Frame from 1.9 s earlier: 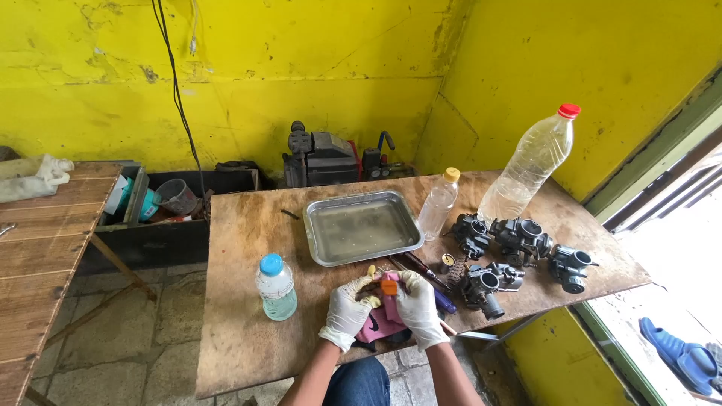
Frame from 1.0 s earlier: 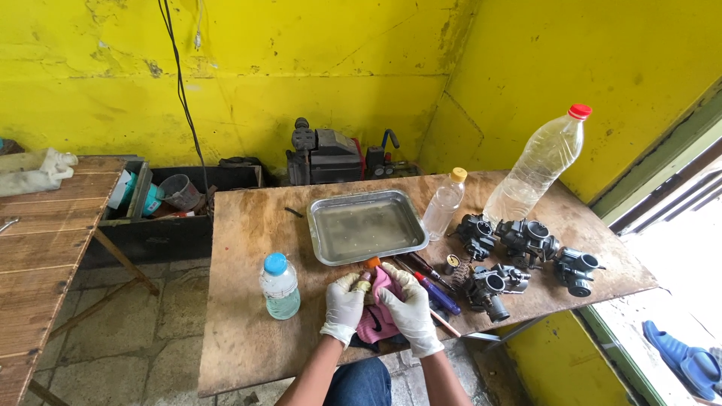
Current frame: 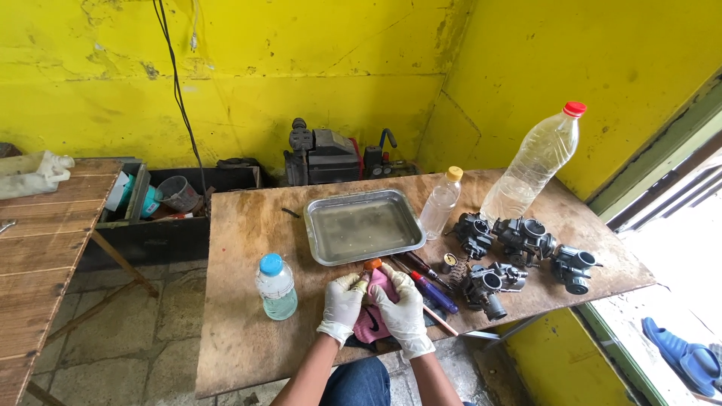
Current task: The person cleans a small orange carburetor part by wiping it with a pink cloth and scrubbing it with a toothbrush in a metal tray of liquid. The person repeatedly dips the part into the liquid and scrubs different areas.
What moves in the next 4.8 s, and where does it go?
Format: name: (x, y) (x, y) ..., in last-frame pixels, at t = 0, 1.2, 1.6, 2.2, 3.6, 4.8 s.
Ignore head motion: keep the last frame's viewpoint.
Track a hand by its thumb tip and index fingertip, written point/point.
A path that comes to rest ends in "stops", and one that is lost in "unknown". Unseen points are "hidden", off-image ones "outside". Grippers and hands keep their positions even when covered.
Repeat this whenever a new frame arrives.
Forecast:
orange carburetor float: (372, 266) (370, 276) (380, 276) (370, 268) (383, 277) (377, 281)
left hand: (369, 278)/(370, 288) (353, 267)/(366, 275) (367, 271)/(365, 293) (354, 267)/(366, 276) (369, 277)/(379, 283) (367, 275)/(373, 266)
right hand: (374, 288)/(382, 265) (393, 279)/(388, 290) (393, 277)/(390, 284) (385, 277)/(382, 297) (400, 274)/(392, 277) (389, 290)/(387, 276)

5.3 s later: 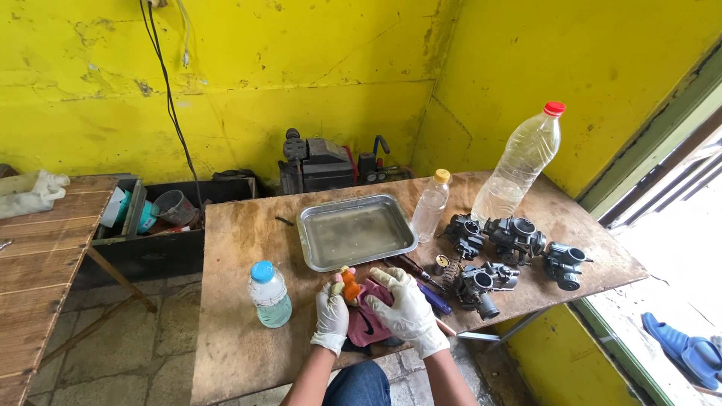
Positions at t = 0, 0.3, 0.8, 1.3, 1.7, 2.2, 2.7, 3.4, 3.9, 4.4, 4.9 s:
orange carburetor float: (350, 286) (353, 285) (358, 287) (450, 276) (534, 300) (514, 299) (512, 289) stops
pink cloth: (368, 318) (374, 314) (374, 314) (374, 314) (374, 314) (374, 314) (374, 314) (374, 314) (374, 314) (370, 303) (377, 271)
right hand: (367, 299)/(372, 269) (361, 298)/(359, 278) (365, 303)/(362, 288) (453, 304)/(458, 286) (531, 313)/(539, 308) (510, 307)/(516, 302) (507, 299)/(508, 294) (505, 302)/(511, 294) (454, 310)/(456, 296) (393, 291)/(391, 286) (419, 258)/(420, 258)

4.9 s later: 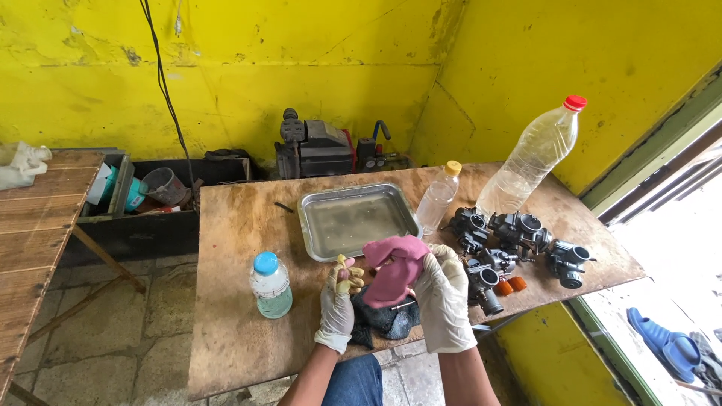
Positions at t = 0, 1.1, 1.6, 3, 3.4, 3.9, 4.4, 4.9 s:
pink cloth: (393, 268) (362, 282) (360, 294) (354, 300) (355, 299) (356, 300) stops
left hand: (342, 271)/(353, 261) (322, 272)/(337, 256) (337, 270)/(340, 256) (329, 273)/(336, 260) (332, 274)/(337, 260) (332, 275)/(338, 260) (341, 275)/(343, 261) (347, 275)/(351, 266)
right hand: (430, 253)/(429, 252) (377, 297)/(380, 281) (364, 314)/(367, 289) (368, 328)/(361, 312) stops

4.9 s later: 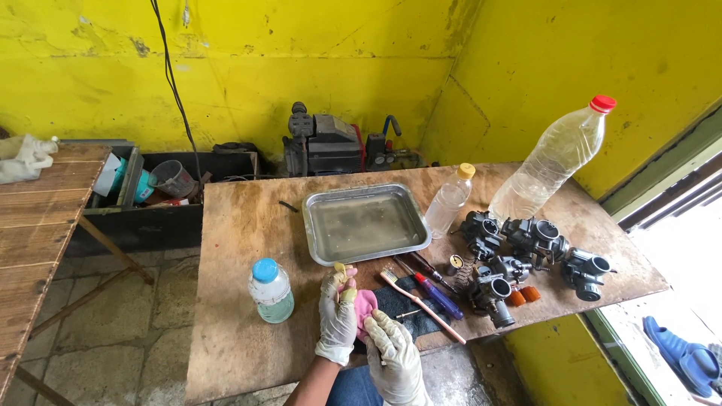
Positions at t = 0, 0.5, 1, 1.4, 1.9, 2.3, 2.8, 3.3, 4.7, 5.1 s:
left hand: (350, 282)/(355, 272) (351, 283)/(358, 275) (376, 272)/(366, 251) (371, 212)/(381, 201) (374, 199)/(381, 198) (366, 214)/(382, 205) (372, 216)/(387, 211) (376, 221)/(383, 215) (364, 220)/(377, 217) (365, 219)/(372, 214)

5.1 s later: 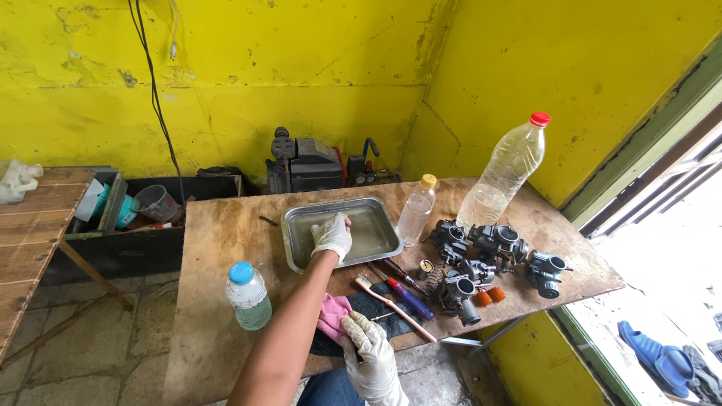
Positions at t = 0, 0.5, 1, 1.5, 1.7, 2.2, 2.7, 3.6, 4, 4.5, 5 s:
pink toothbrush: (396, 309) (390, 303) (389, 303) (397, 288) (392, 277) (376, 265) stops
small metal carburetor part: hidden (350, 223) (356, 232) (354, 239) (356, 239) (358, 238) (357, 239) (356, 234) stops
left hand: (341, 231)/(348, 226) (345, 228)/(357, 220) (362, 236)/(364, 226) (357, 243)/(364, 227) (361, 245)/(366, 228) (366, 247)/(367, 230) (365, 247)/(366, 231) (353, 239)/(355, 222) stops
right hand: (345, 338)/(344, 320) (401, 314)/(402, 299) (396, 317)/(397, 300) (409, 304)/(405, 290) (403, 300)/(397, 278) (381, 287)/(379, 271) (387, 294)/(380, 274) (394, 288)/(384, 266) (388, 287)/(382, 268) stops

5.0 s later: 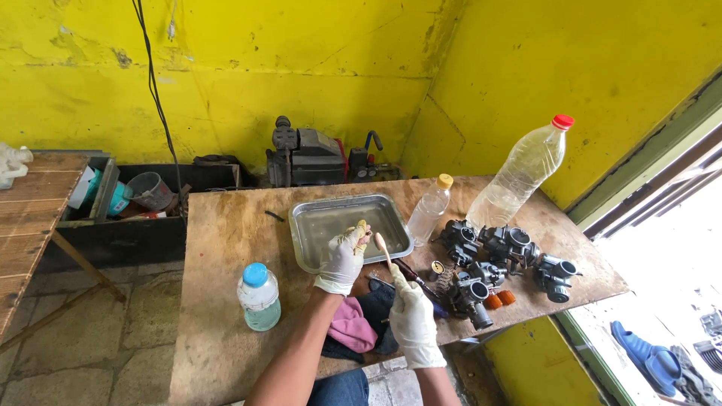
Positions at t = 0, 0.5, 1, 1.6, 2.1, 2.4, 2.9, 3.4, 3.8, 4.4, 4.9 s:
left hand: (366, 235)/(366, 221) (370, 238)/(369, 225) (361, 242)/(371, 227) (370, 245)/(368, 223) (378, 248)/(379, 235) (373, 248)/(376, 232) (376, 246)/(376, 231) (376, 247)/(375, 231) (370, 246)/(374, 232) (377, 245)/(380, 233) (365, 243)/(372, 229)
right hand: (398, 285)/(395, 268) (406, 290)/(397, 265) (397, 288)/(393, 270) (405, 291)/(396, 268) (413, 292)/(409, 268) (408, 293)/(401, 272) (411, 298)/(403, 277) (413, 294)/(405, 283) (407, 296)/(399, 274) (414, 294)/(405, 270) (413, 295)/(407, 273)

